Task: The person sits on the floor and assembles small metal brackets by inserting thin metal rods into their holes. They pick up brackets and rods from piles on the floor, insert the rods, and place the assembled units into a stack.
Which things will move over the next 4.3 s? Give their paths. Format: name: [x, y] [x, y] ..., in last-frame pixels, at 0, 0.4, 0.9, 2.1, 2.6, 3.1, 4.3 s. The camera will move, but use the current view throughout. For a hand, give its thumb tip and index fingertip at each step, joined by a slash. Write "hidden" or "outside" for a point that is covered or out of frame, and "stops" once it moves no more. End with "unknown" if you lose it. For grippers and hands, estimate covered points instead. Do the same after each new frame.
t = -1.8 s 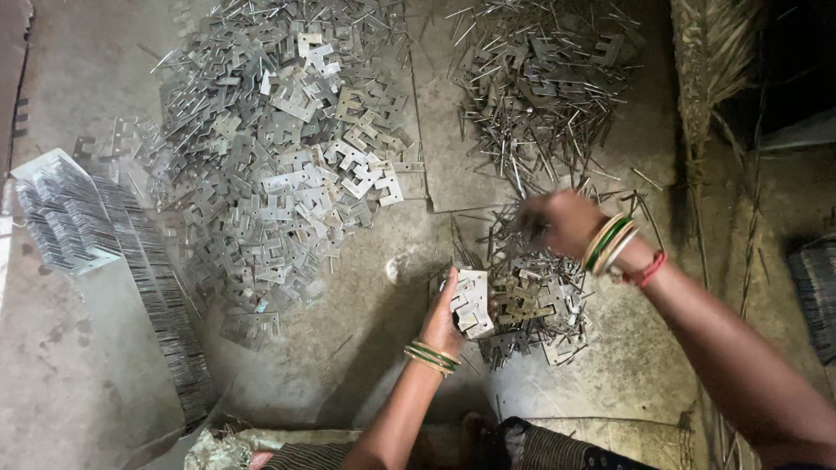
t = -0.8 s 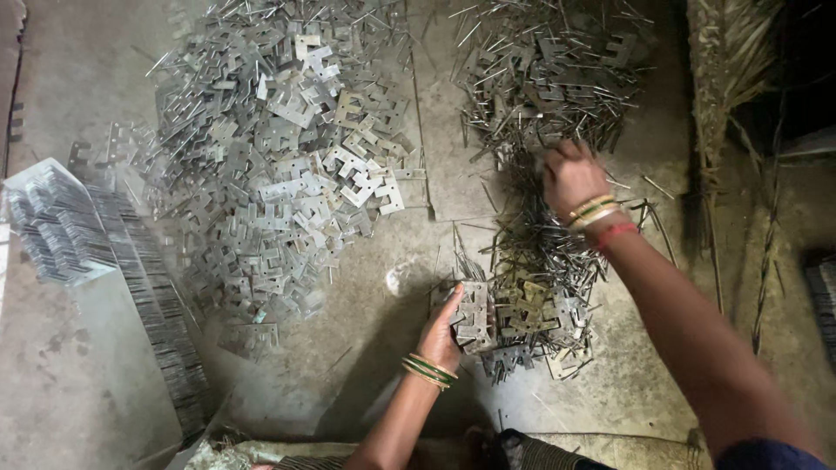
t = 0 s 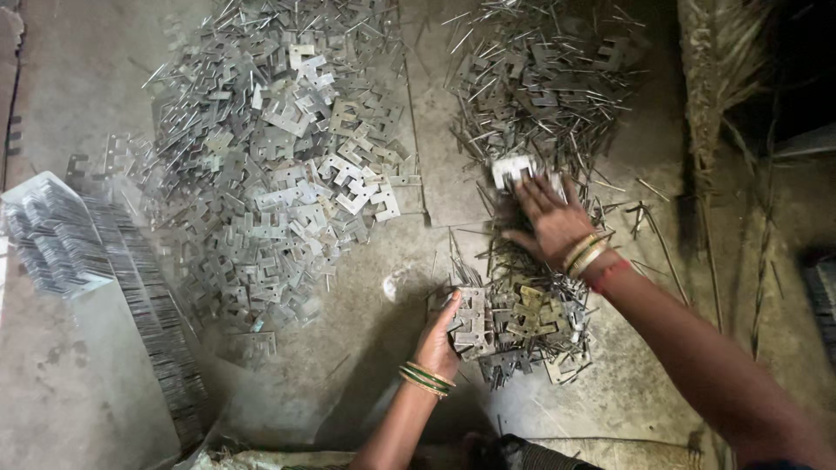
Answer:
stack of E-shaped metal brackets: [469, 321] [475, 317] [474, 320] [467, 310] [474, 300] [470, 290] [454, 293]
E-shaped metal bracket: [513, 171] [508, 196] [508, 196] [508, 196] [508, 196] [500, 200] hidden
bunch of thin metal rods: [536, 219] [536, 237] [534, 233] [534, 249] [534, 249] hidden hidden
left hand: [456, 295]/[472, 294] [463, 291]/[482, 296] [459, 292]/[480, 298] [446, 284]/[467, 284] [483, 294]/[473, 277] [428, 265]/[474, 261] [417, 269]/[454, 270]
right hand: [505, 234]/[517, 183] [575, 210]/[559, 201] [558, 225]/[555, 204] [582, 231]/[557, 220] [570, 240]/[579, 199] [527, 211]/[503, 193] [555, 189]/[531, 192]

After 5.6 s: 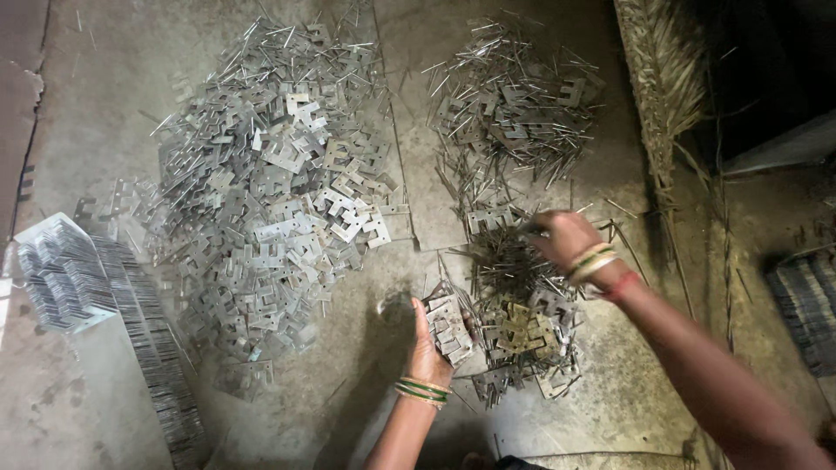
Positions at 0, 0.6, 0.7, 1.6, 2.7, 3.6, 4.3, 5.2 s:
stack of E-shaped metal brackets: [449, 328] [449, 327] [454, 325] [458, 338] [451, 334] [465, 331] [457, 314] [434, 316]
E-shaped metal bracket: [492, 219] [508, 248] [476, 285] hidden hidden hidden hidden hidden
E-shaped metal bracket: hidden hidden hidden hidden hidden [494, 192] [512, 189] hidden
bunch of thin metal rods: hidden [482, 199] [482, 199] [482, 199] [483, 191] [515, 263] stops
left hand: [413, 301]/[452, 302] [413, 302]/[449, 301] [423, 302]/[452, 301] [433, 307]/[455, 306] [423, 305]/[454, 309] [434, 289]/[464, 300] [411, 284]/[457, 283] [393, 290]/[434, 293]
right hand: [526, 236]/[522, 228] [517, 255]/[507, 248] [499, 280]/[499, 270] [514, 225]/[525, 201] [480, 184]/[481, 177] [536, 280]/[508, 274] [523, 206]/[511, 193] [544, 101]/[546, 98]

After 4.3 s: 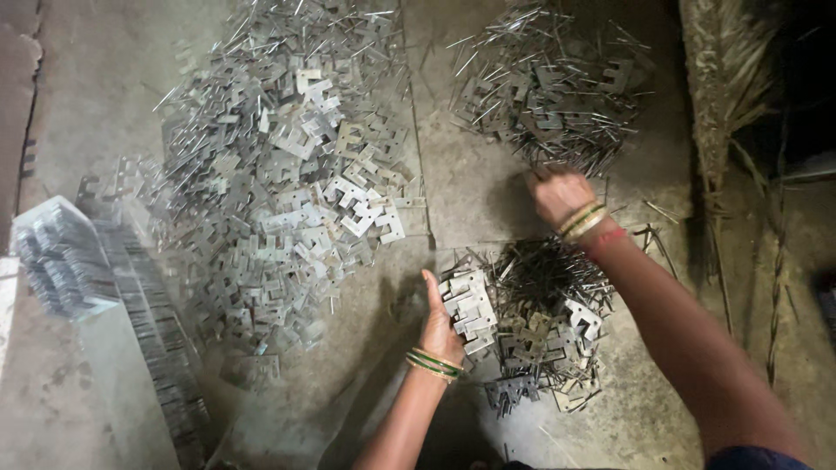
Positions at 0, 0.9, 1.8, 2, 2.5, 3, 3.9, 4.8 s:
stack of E-shaped metal brackets: [470, 311] [446, 310] [475, 299] [472, 300] [468, 305] [474, 297] [465, 309] [460, 308]
E-shaped metal bracket: hidden hidden [548, 219] [488, 265] hidden hidden hidden hidden
left hand: [424, 277]/[471, 278] [404, 281]/[447, 285] [439, 263]/[482, 271] [437, 262]/[483, 269] [424, 273]/[469, 278] [435, 272]/[475, 271] [435, 285]/[467, 285] [435, 288]/[454, 281]
right hand: [546, 197]/[534, 182] [578, 83]/[580, 79] [571, 206]/[539, 193] [541, 235]/[511, 224] [526, 185]/[516, 173] [531, 238]/[532, 220] [556, 236]/[566, 232] [551, 223]/[548, 217]

